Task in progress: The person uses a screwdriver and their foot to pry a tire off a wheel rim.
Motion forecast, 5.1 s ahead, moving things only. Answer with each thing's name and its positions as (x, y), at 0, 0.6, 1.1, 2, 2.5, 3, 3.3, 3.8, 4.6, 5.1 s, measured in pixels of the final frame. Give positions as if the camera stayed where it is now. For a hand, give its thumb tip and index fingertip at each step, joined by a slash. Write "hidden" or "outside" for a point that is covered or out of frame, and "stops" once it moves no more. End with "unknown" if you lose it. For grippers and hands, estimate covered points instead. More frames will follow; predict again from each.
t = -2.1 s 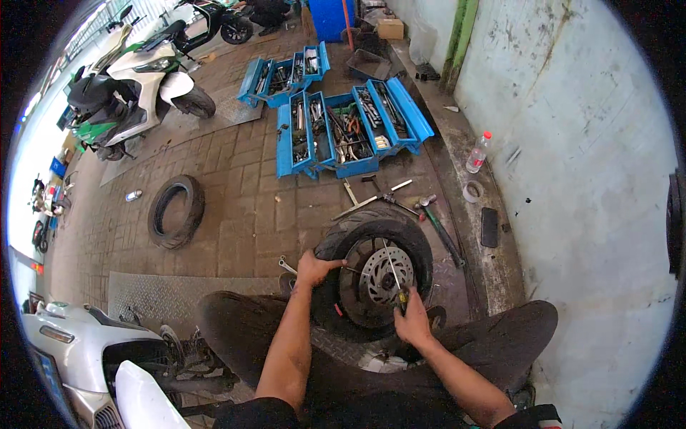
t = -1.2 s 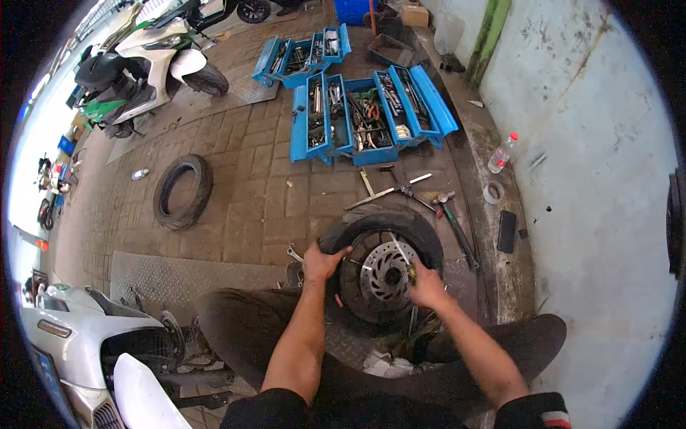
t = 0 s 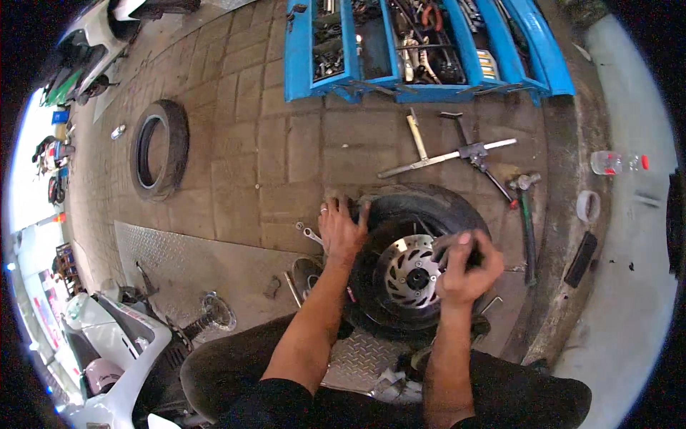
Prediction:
long screwdriver with yellow and black handle: (441, 245) (435, 150) (441, 154) (448, 247) (366, 221) (422, 242) (432, 248) (412, 281) (390, 231) (382, 228)
left hand: (364, 206)/(337, 196) (368, 202)/(338, 195) (395, 173)/(376, 175) (398, 179)/(380, 178) (398, 181)/(378, 177) (393, 182)/(376, 179) (400, 176)/(382, 173) (402, 182)/(382, 178) (389, 178)/(373, 177) (387, 178)/(372, 178)
right hand: (451, 238)/(457, 233) (428, 78)/(440, 84) (433, 92)/(449, 91) (461, 246)/(479, 228) (342, 213)/(351, 199) (406, 236)/(419, 228) (429, 259)/(437, 260) (409, 309)/(421, 287) (340, 301)/(330, 299) (323, 289)/(317, 284)

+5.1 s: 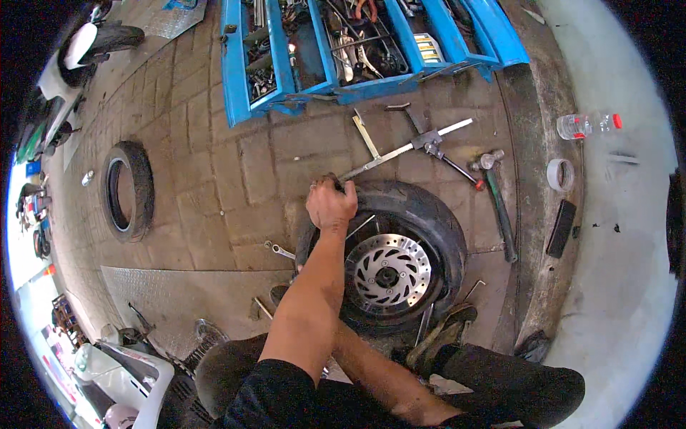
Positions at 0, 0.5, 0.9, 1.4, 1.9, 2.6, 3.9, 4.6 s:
long screwdriver with yellow and black handle: (354, 231) (373, 282) (407, 277) (393, 162) (376, 152) (415, 213) (398, 293) (395, 298)
left hand: (347, 182)/(333, 184) (350, 184)/(334, 183) (349, 184)/(333, 184) (351, 179)/(337, 180) (368, 184)/(350, 184) (382, 184)/(366, 178) (365, 170)/(348, 168) (368, 171)/(352, 172)
right hand: (305, 300)/(300, 296) (367, 305)/(377, 297) (418, 294)/(428, 282) (379, 100)/(393, 104) (355, 110)/(372, 108) (437, 189)/(432, 186) (394, 321)/(419, 302) (389, 322)/(410, 304)

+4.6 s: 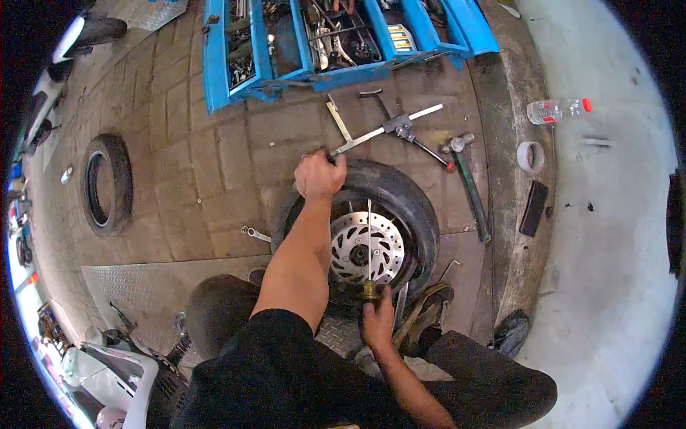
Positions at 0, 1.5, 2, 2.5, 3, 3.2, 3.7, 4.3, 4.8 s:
long screwdriver with yellow and black handle: (370, 279) (385, 267) (386, 270) (375, 272) (369, 269) (370, 260) (371, 262) (395, 245) (396, 219)
right hand: (366, 302)/(385, 284) (380, 278)/(390, 264) (383, 283)/(394, 266) (370, 285)/(382, 272) (361, 277)/(375, 265) (362, 272)/(374, 259) (381, 280)/(389, 265) (436, 270)/(422, 262) (421, 201)/(418, 221)

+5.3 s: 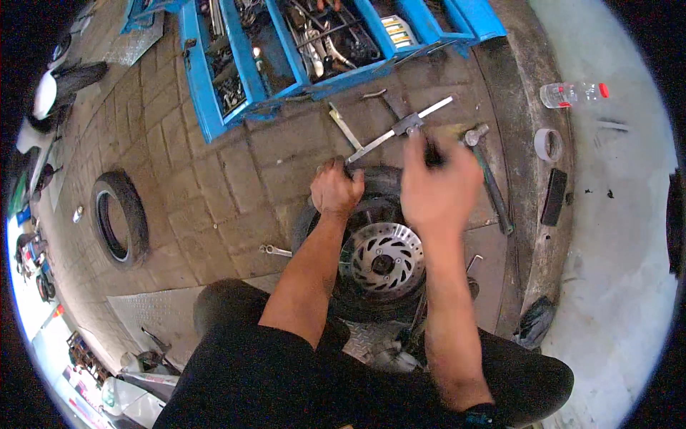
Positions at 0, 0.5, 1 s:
long screwdriver with yellow and black handle: (422, 182) (397, 126) (395, 136)
right hand: (411, 131)/(417, 139) (383, 51)/(396, 55) (370, 76)/(385, 59)

